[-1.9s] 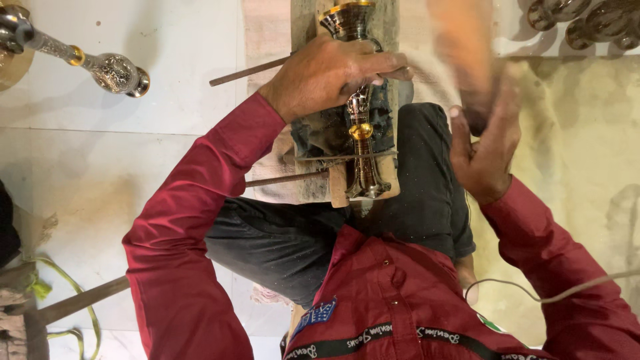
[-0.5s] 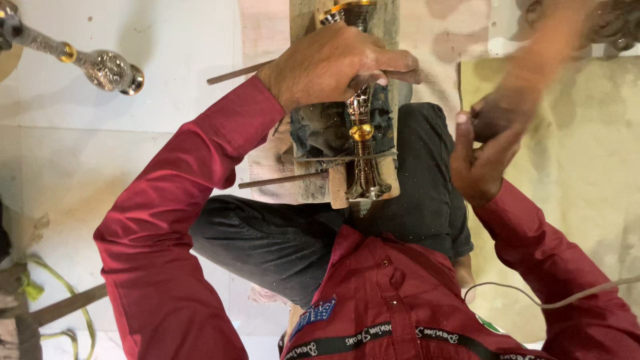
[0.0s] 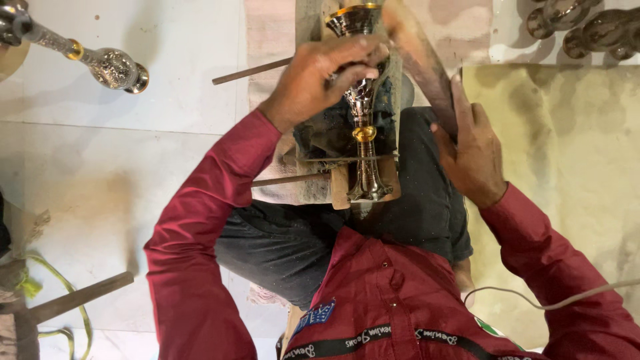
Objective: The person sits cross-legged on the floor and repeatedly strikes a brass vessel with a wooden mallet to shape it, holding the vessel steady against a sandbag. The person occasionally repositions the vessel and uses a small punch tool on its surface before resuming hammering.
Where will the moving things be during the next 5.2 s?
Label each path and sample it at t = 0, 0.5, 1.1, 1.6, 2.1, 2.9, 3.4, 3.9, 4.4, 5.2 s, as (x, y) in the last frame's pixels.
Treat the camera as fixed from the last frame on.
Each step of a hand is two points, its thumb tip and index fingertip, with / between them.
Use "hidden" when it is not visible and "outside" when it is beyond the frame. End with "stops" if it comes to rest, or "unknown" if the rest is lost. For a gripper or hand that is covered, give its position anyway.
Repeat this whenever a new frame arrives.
wooden mallet: (425, 68) (477, 35) (423, 37) (395, 39) (419, 38) (442, 48) (429, 51) (416, 37) (459, 44) (464, 60)
left hand: (369, 71)/(380, 43) (371, 75)/(384, 44) (370, 76)/(391, 46) (379, 70)/(397, 43) (381, 74)/(406, 47) (371, 66)/(398, 43) (377, 70)/(388, 37) (372, 71)/(389, 39) (383, 68)/(404, 34) (381, 73)/(407, 47)
right hand: (438, 128)/(462, 74) (488, 86)/(512, 30) (454, 87)/(478, 35) (471, 84)/(466, 40) (472, 90)/(483, 31) (460, 100)/(484, 48) (454, 106)/(470, 47) (472, 101)/(482, 47) (479, 101)/(510, 54) (502, 116)/(528, 67)

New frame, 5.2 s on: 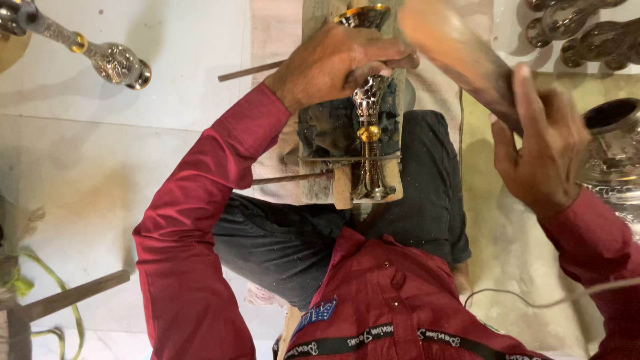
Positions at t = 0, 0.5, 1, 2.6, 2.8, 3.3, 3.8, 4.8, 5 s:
wooden mallet: (465, 65) (513, 85) (440, 93) hidden outside outside outside outside (500, 1)
small punch tool with red band: hidden hidden (332, 67) (372, 31) (373, 30) (371, 30) (371, 32) (374, 36) (374, 36)
left hand: (384, 75)/(411, 50) (386, 78)/(413, 47) (334, 42)/(325, 12) (371, 43)/(365, 6) (373, 42)/(366, 2) (379, 41)/outside (381, 44)/outside (384, 48)/(389, 4) (386, 49)/(395, 3)
right hand: (501, 121)/(528, 73) (496, 132)/(538, 94) (446, 141)/(475, 100) unknown

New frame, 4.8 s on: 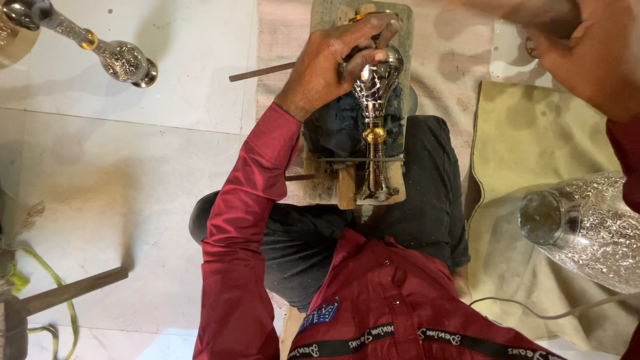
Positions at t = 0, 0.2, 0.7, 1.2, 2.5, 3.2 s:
wooden mallet: (510, 10) (501, 12) (497, 14) (475, 31) (529, 22) (522, 26)
right hand: (538, 38)/(537, 9) (543, 41)/(542, 13) (552, 47)/(546, 9) (537, 55)/(549, 30) (503, 35)/(515, 32) (488, 47)/(496, 37)

